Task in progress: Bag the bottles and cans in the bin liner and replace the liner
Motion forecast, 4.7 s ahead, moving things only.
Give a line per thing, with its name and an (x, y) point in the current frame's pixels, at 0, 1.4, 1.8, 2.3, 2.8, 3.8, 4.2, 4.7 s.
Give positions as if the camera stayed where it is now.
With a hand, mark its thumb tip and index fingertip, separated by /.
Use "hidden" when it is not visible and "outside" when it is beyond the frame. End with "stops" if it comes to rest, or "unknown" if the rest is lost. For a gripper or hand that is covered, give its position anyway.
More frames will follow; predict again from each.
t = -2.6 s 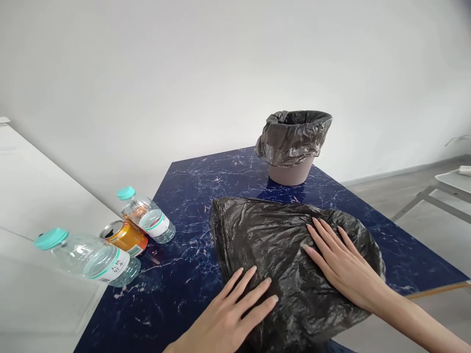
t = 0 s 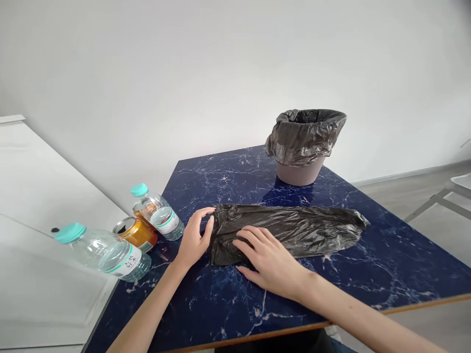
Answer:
loose black bin bag: (283, 231) (343, 226) (331, 221) (344, 202) (346, 207) stops
left hand: (212, 218)/(215, 211) (318, 244)/(319, 221) (273, 229)/(271, 203) (248, 224)/(245, 206) (247, 224)/(245, 208) (247, 217)/(246, 202) (238, 210)/(238, 199) (239, 213)/(238, 201)
right hand: (241, 263)/(235, 244) (370, 242)/(369, 212) (295, 226)/(297, 205) (311, 210)/(312, 192) (283, 204)/(282, 188) (240, 216)/(238, 201) stops

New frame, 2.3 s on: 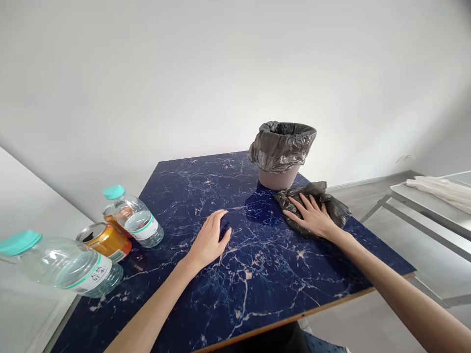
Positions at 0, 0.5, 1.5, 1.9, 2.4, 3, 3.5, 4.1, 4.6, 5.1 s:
left hand: (231, 229)/(229, 212) (230, 229)/(229, 213) (231, 223)/(230, 207) (221, 216)/(222, 204) (222, 219)/(222, 207) (212, 209)/(212, 205) (203, 205)/(209, 205) (191, 204)/(206, 205) stops
right hand: (288, 215)/(289, 198) (264, 209)/(263, 195) (223, 222)/(221, 207) (221, 220)/(221, 207) stops

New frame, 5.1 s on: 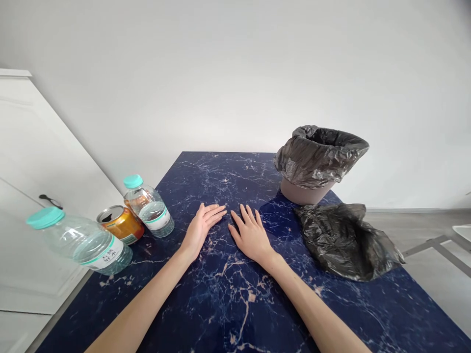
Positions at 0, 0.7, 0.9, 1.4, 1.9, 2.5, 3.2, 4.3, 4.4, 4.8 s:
small bin with black liner: (316, 164) (316, 164) (316, 164) (316, 164) (316, 164) (316, 164) (316, 164) (306, 168) (306, 168) (300, 167)
left hand: (203, 203)/(219, 205) (200, 203)/(216, 205) (202, 203)/(216, 205) (200, 206)/(212, 203) (198, 206)/(206, 201) (194, 206)/(200, 201) (194, 206)/(201, 201) (197, 208)/(205, 203) stops

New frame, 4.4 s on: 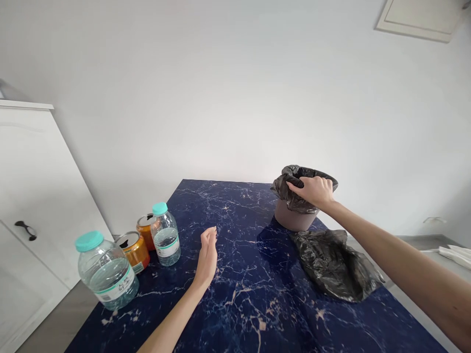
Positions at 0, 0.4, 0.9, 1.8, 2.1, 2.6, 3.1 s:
small bin with black liner: (301, 198) (296, 197) (278, 197) (265, 243) (270, 255) (269, 265) (269, 265)
left hand: (212, 232)/(216, 228) (214, 231)/(217, 229) (214, 231)/(218, 231) (214, 231)/(219, 235) (213, 231)/(219, 235) (216, 233)/(221, 236) (218, 232)/(223, 236)
right hand: (289, 183)/(303, 190) (285, 183)/(299, 190) (269, 184)/(284, 192) (266, 248)/(303, 253) (283, 261)/(280, 238) (187, 238)/(158, 217) (174, 199)/(142, 211)

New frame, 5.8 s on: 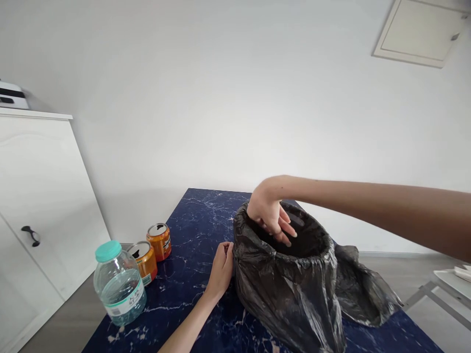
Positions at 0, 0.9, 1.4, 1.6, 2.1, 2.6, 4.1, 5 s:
clear water bottle with teal cap: (120, 284) (124, 292) (165, 300) (221, 234) (306, 176) (287, 243) hidden hidden
orange drink can: (160, 241) (160, 241) (160, 241) (160, 241) (160, 241) (160, 241) (168, 244) (287, 191)
left hand: (234, 245)/(237, 248) (234, 257)/(228, 243) (234, 250)/(234, 241) unknown
right hand: (282, 238)/(287, 242) (130, 256)/(111, 270) (185, 277)/(188, 264) (226, 212)/(224, 202) (319, 154)/(311, 150) (292, 251)/(282, 244) (171, 244)/(161, 238) (291, 202)/(281, 171)

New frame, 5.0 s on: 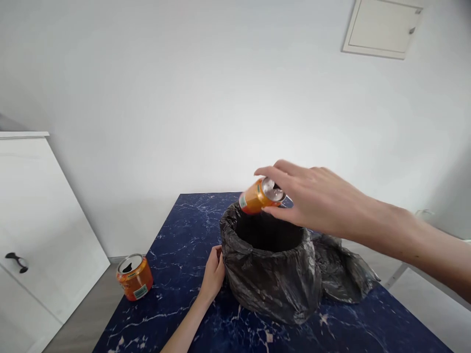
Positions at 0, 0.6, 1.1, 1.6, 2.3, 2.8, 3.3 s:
orange drink can: (135, 277) (135, 277) (135, 277) (135, 277) (118, 289) (280, 219) (270, 236)
orange drink can: (261, 196) (250, 231) (249, 232) stops
right hand: (266, 205)/(255, 177) (263, 231)/(241, 215) (206, 229)/(195, 219) (128, 317)/(153, 252) (93, 330)/(131, 259) (279, 228)/(283, 193) (332, 254)/(329, 231)

